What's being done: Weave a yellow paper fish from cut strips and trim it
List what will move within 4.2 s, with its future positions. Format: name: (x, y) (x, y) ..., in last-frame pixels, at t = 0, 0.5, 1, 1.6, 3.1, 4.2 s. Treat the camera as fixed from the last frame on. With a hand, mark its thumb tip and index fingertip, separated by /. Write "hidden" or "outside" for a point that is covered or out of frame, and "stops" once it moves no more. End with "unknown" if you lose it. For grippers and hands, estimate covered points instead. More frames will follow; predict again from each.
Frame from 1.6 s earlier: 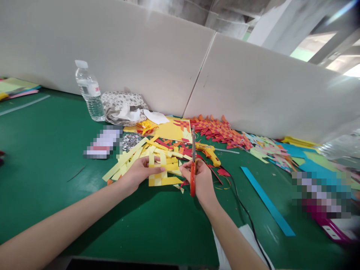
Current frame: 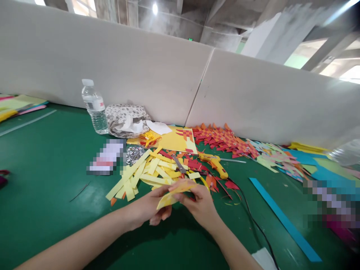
woven yellow paper fish: (173, 195) (185, 180) (182, 180) (189, 181) (189, 178) (189, 178)
left hand: (178, 196)/(179, 194) (128, 149)/(127, 153) (125, 153)/(127, 155) (132, 148)/(129, 149) (177, 202)/(173, 201) (178, 194)/(178, 199)
right hand: (175, 193)/(174, 195) (184, 182)/(191, 188) (182, 184)/(189, 190) (193, 177)/(203, 168) (177, 199)/(171, 198) (178, 195)/(175, 194)

